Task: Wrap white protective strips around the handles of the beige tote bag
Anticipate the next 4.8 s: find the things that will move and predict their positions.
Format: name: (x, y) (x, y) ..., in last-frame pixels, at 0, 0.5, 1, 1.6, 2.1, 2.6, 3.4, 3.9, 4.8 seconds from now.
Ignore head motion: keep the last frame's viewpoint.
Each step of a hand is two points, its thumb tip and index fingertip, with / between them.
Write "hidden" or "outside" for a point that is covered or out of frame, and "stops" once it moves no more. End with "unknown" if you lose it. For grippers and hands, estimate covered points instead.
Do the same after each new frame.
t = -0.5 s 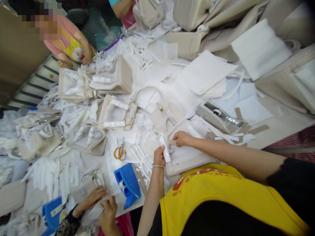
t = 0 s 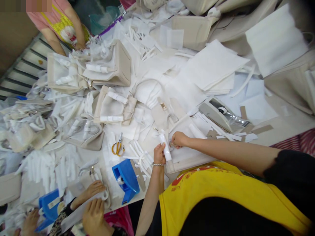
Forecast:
left hand: (165, 144)/(167, 146) (165, 143)/(165, 145) (166, 144)/(163, 142) (166, 144)/(166, 144) (166, 144)/(166, 146) (167, 144)/(169, 146) (169, 149)/(171, 144) (169, 149)/(170, 141) (164, 147)/(164, 151)

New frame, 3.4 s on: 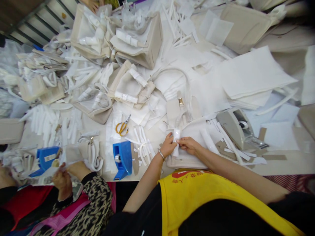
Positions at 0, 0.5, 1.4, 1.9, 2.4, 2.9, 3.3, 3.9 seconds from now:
white protective handle wrap: (176, 142) (176, 141) (174, 142) (174, 136) (174, 136) (173, 136) (172, 136) (169, 139)
left hand: (176, 144)/(179, 141) (176, 144)/(179, 137) (172, 141)/(170, 145) (172, 142)/(173, 144) (171, 143)/(173, 146) (175, 146)/(176, 146) (174, 146)/(176, 145) (170, 148)/(174, 145)

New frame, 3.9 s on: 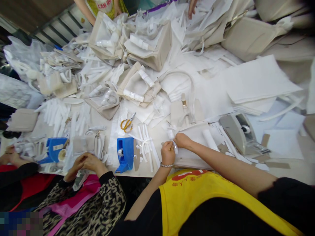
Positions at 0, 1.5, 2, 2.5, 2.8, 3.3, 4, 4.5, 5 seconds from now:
beige tote bag: (190, 142) hidden (194, 147) (198, 148) (198, 149) (198, 146) (197, 147) (190, 150) (189, 149)
white protective handle wrap: (172, 137) hidden (177, 142) (178, 142) (178, 142) (178, 142) (178, 143) (180, 144) (180, 144)

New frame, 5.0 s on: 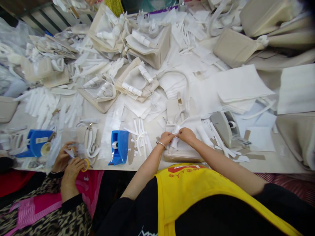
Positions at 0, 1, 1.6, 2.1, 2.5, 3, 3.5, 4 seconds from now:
beige tote bag: (183, 141) (185, 140) (182, 140) (185, 138) (186, 139) (193, 141) stops
left hand: (176, 136)/(174, 139) (177, 135)/(173, 138) (169, 134)/(168, 137) (172, 134)/(170, 138) (173, 135)/(174, 136) (178, 122)/(177, 118) (189, 114)/(187, 111) (189, 111)/(187, 111)
right hand: (176, 135)/(179, 137) (178, 136)/(180, 136) (172, 133)/(176, 134) (178, 134)/(176, 137) (172, 133)/(172, 137) (205, 112)/(203, 111) (190, 100)/(188, 101) (194, 109)/(190, 105)

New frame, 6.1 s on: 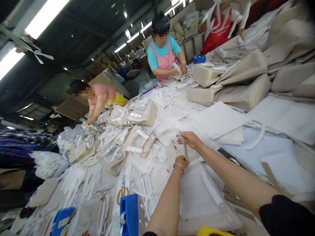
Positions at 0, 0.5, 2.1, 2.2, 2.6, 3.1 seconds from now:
beige tote bag: (199, 193) (190, 178) (167, 195) (166, 196) (175, 195) outside
left hand: (188, 163)/(187, 163) (187, 164)/(187, 163) (154, 194)/(161, 170) (150, 199)/(160, 173) (160, 169)/(163, 167) (180, 190)/(181, 186)
right hand: (180, 135)/(178, 138) (191, 128)/(186, 135) (179, 162)/(184, 169) (179, 162)/(183, 169) (176, 166)/(177, 161) unknown

